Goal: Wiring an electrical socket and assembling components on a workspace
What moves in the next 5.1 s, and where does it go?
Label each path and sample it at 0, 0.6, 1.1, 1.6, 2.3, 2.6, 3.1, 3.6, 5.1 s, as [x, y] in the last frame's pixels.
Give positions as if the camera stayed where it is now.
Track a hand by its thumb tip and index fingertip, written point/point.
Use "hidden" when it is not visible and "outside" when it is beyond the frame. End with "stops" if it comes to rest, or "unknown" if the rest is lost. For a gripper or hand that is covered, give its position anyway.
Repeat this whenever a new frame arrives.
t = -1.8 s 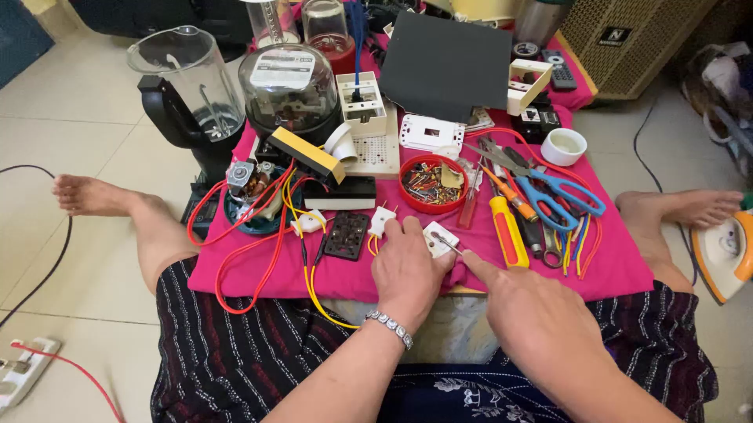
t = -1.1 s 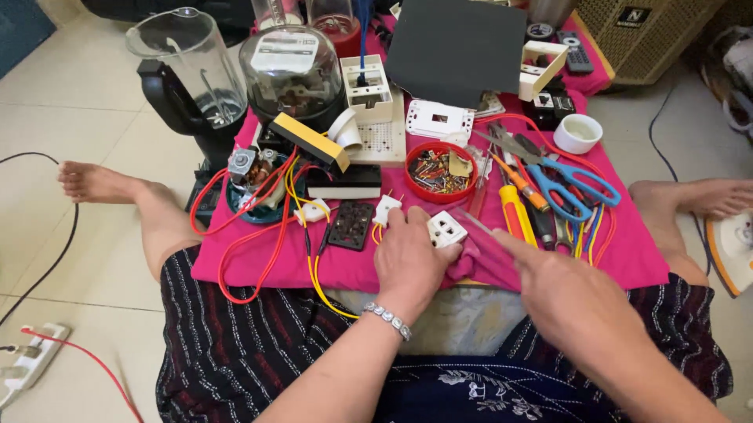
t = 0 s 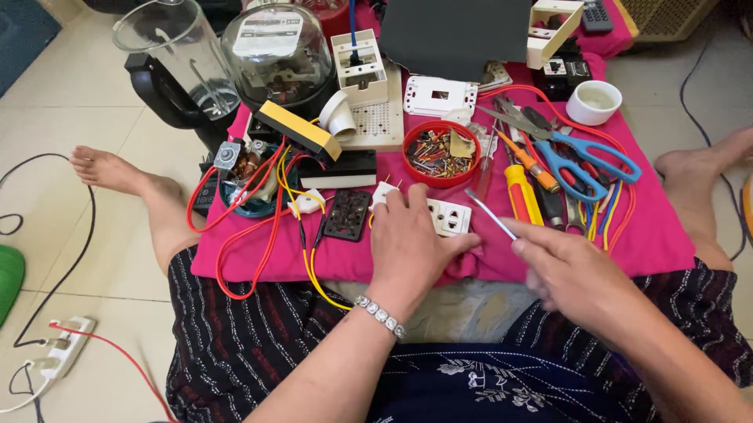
long screwdriver with translucent blue-purple handle: [547, 271] [551, 268] [573, 267] [585, 238] [577, 233] [571, 196] [573, 206] [576, 222] [573, 220]
left hand: [478, 240]/[420, 199] [452, 252]/[422, 192] [451, 250]/[421, 193] [447, 251]/[430, 190] [444, 252]/[432, 190] [439, 257]/[439, 194] [441, 254]/[441, 191] [444, 253]/[441, 193] [449, 253]/[436, 192]
right hand: [523, 247]/[500, 231] [501, 244]/[476, 226] [492, 245]/[464, 238] [492, 231]/[473, 230] [489, 232]/[468, 232] [491, 224]/[474, 227] stops

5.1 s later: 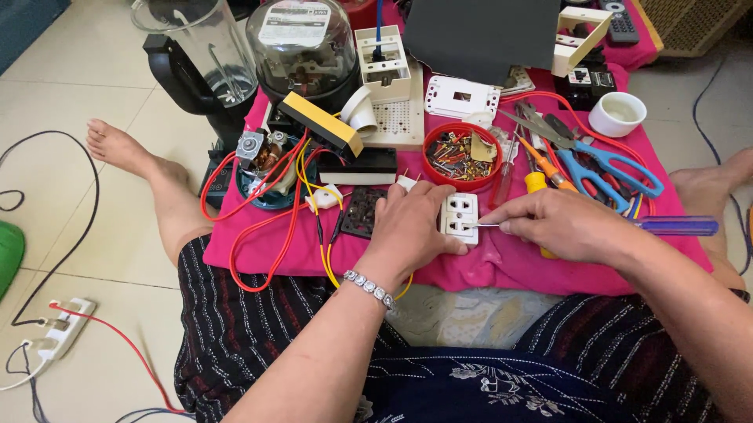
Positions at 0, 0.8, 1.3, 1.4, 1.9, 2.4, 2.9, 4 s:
long screwdriver with translucent blue-purple handle: [591, 226] [581, 311] [595, 300] [599, 299] [616, 262] [614, 272] [609, 276] [607, 276]
left hand: [461, 254]/[449, 192] [476, 242]/[441, 204] [486, 236]/[434, 214] stops
right hand: [510, 228]/[488, 228] [502, 266]/[483, 243] [506, 259]/[493, 254] [515, 258]/[496, 245] [507, 245]/[496, 239] [507, 243]/[493, 242] [509, 246]/[492, 241] [514, 247]/[493, 256]

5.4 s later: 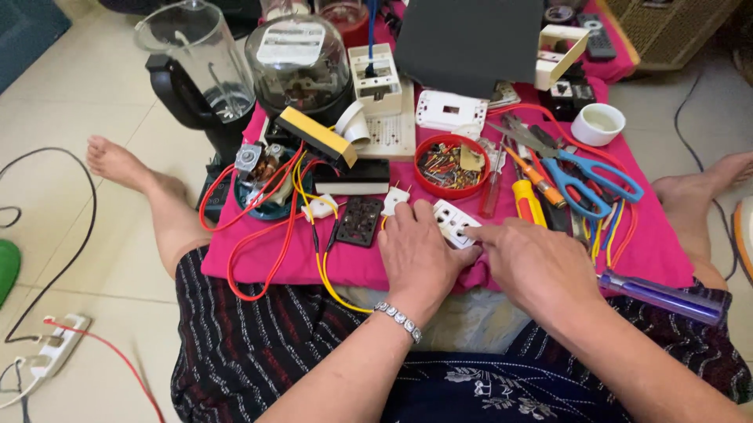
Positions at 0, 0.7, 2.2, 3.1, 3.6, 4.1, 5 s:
white double electrical socket: [455, 223] [455, 222] [457, 224] [455, 224] [458, 222] [466, 235] [463, 231]
long screwdriver with translucent blue-purple handle: [587, 276] [576, 270] [561, 294] [564, 290] [558, 287] [558, 292] [549, 280]
left hand: [477, 241]/[430, 224] [475, 247]/[430, 221] [478, 243]/[431, 219] [477, 243]/[429, 220] [468, 243]/[433, 221] [468, 262]/[456, 210] [488, 256]/[438, 229]
right hand: [498, 248]/[476, 248] [497, 244]/[476, 238] [497, 257]/[475, 241] [497, 252]/[475, 241] [490, 259]/[465, 248] [507, 245]/[492, 229] [494, 237]/[478, 219]

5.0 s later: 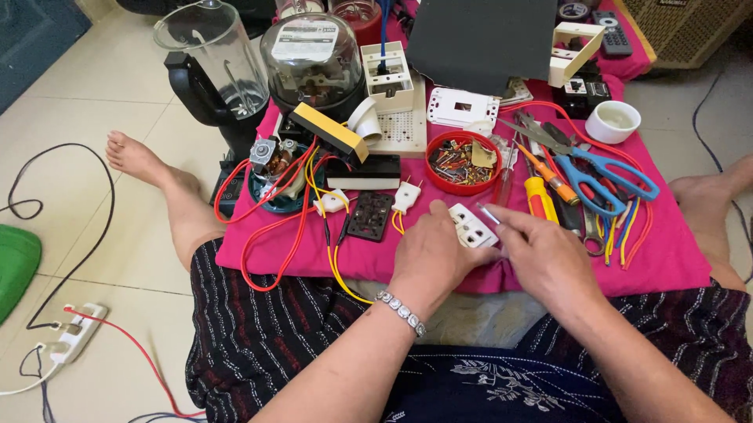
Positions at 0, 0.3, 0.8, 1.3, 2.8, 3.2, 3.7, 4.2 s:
left hand: [496, 253]/[447, 226] [479, 264]/[444, 221] [474, 257]/[443, 220] stops
right hand: [503, 234]/[488, 216] [487, 239]/[470, 224] [476, 235]/[461, 222] [485, 240]/[469, 225] [488, 235]/[472, 218] [489, 237]/[469, 219] stops

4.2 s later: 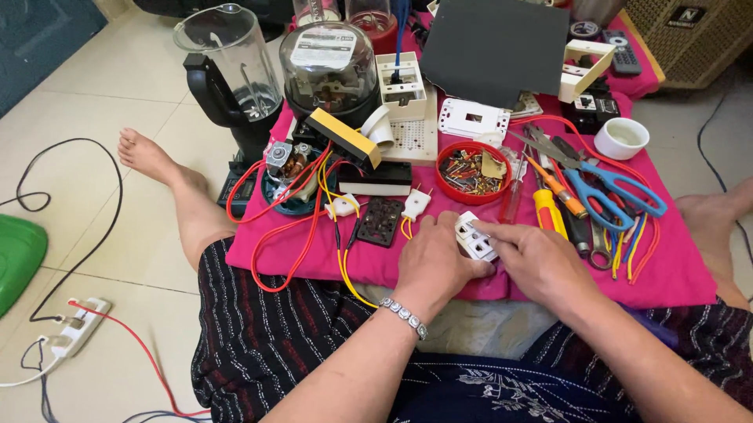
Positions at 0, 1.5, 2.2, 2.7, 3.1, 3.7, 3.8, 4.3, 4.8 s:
long screwdriver with translucent blue-purple handle: [568, 284] [563, 291] [562, 295] [557, 296] [563, 292] [564, 296] [572, 291] [560, 293] [572, 291]
left hand: [483, 271]/[455, 229] [486, 265]/[453, 228] [484, 266]/[453, 230] [485, 263]/[453, 229] [485, 264]/[452, 230] [486, 265]/[453, 230] [486, 264]/[453, 229] [483, 257]/[450, 229] [491, 266]/[460, 213]
right hand: [501, 249]/[478, 235] [496, 248]/[477, 232] [493, 254]/[475, 231] [486, 248]/[472, 229] [488, 248]/[475, 233] [492, 247]/[477, 232] [494, 246]/[476, 232] [487, 245]/[470, 230] [521, 247]/[510, 233]

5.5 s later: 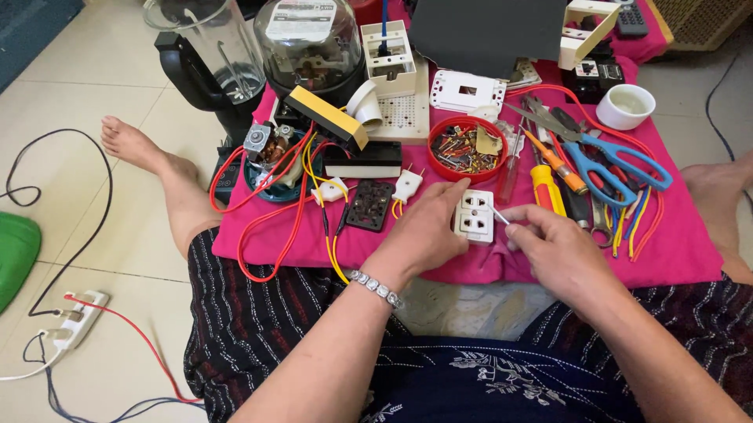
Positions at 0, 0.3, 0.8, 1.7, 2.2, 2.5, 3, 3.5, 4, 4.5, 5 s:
long screwdriver with translucent blue-purple handle: [567, 276] [567, 278] [560, 282] [568, 269] [578, 280] [582, 276] [584, 273] [582, 278] [578, 280] stops
left hand: [465, 247]/[466, 181] [477, 251]/[458, 189] [494, 253]/[455, 184] [473, 237]/[452, 202] [472, 239]/[450, 209] stops
right hand: [514, 237]/[501, 223] [513, 241]/[500, 229] [509, 235]/[495, 223] [500, 232]/[491, 215] [493, 237]/[479, 230] [495, 236]/[480, 229] stops

